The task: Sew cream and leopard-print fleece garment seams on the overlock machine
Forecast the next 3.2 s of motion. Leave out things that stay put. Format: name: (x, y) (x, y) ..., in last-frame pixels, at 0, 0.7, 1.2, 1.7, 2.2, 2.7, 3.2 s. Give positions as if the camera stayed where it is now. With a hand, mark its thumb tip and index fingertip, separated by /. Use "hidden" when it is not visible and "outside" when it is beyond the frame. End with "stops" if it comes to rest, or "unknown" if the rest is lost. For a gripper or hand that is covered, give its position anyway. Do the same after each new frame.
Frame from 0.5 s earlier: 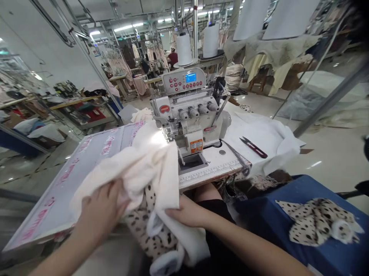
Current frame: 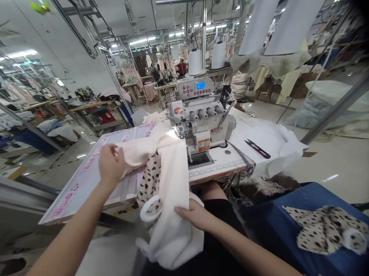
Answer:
cream and leopard-print fleece garment: (161, 188) (161, 178) (159, 174) (157, 186) (162, 188) stops
left hand: (125, 152)/(120, 149) (147, 131)/(144, 125) (143, 130)/(144, 131) (162, 228)/(160, 235) (180, 236)/(189, 230) (185, 242)/(193, 234) (190, 242)/(195, 235)
right hand: (174, 209)/(170, 208) (177, 217)/(171, 216) (179, 216)/(177, 212) (179, 243)/(172, 233) (191, 248)/(198, 255) (194, 239)/(203, 252) (210, 230)/(196, 254)

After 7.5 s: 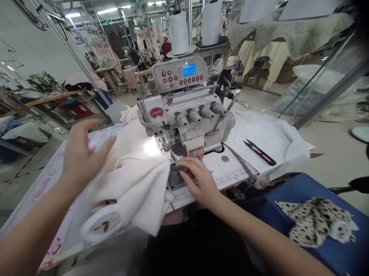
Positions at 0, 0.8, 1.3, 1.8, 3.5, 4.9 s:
cream and leopard-print fleece garment: (134, 178) (107, 223) (135, 200) (139, 197) (143, 194) (143, 193)
right hand: (182, 173)/(175, 166) (153, 248)/(154, 249) (183, 202)/(178, 191) (198, 150)/(197, 152) (172, 199)/(182, 202) (175, 203)/(176, 206)

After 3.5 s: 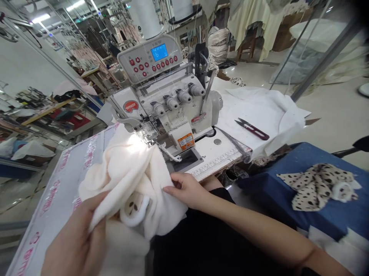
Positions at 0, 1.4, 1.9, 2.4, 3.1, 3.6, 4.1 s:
cream and leopard-print fleece garment: (133, 190) (131, 189) (127, 184) (133, 191) (137, 216) (135, 220) (132, 237)
left hand: (103, 215)/(112, 194) (140, 192)/(145, 182) (153, 190)/(165, 179) (125, 218)/(139, 202) outside/(161, 261) outside outside
right hand: (165, 189)/(174, 191) (167, 193)/(169, 195) (167, 186)/(176, 191) (167, 229)/(166, 224) outside outside outside

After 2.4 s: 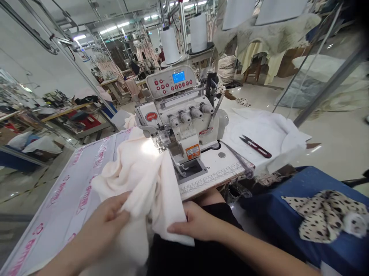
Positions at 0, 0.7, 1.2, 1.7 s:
cream and leopard-print fleece garment: (143, 190) (145, 211) (144, 214) (143, 224)
left hand: (134, 213)/(147, 201) outside/(163, 261) outside outside
right hand: (171, 231)/(169, 227) outside outside outside

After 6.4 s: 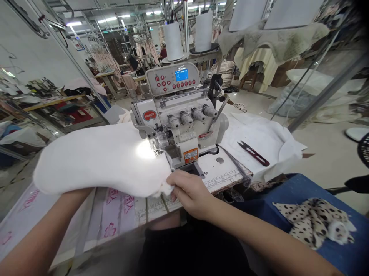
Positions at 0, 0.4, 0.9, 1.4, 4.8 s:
right hand: (176, 187)/(169, 193) (173, 175)/(166, 175) (173, 179)/(165, 176) (174, 180)/(166, 182) unknown

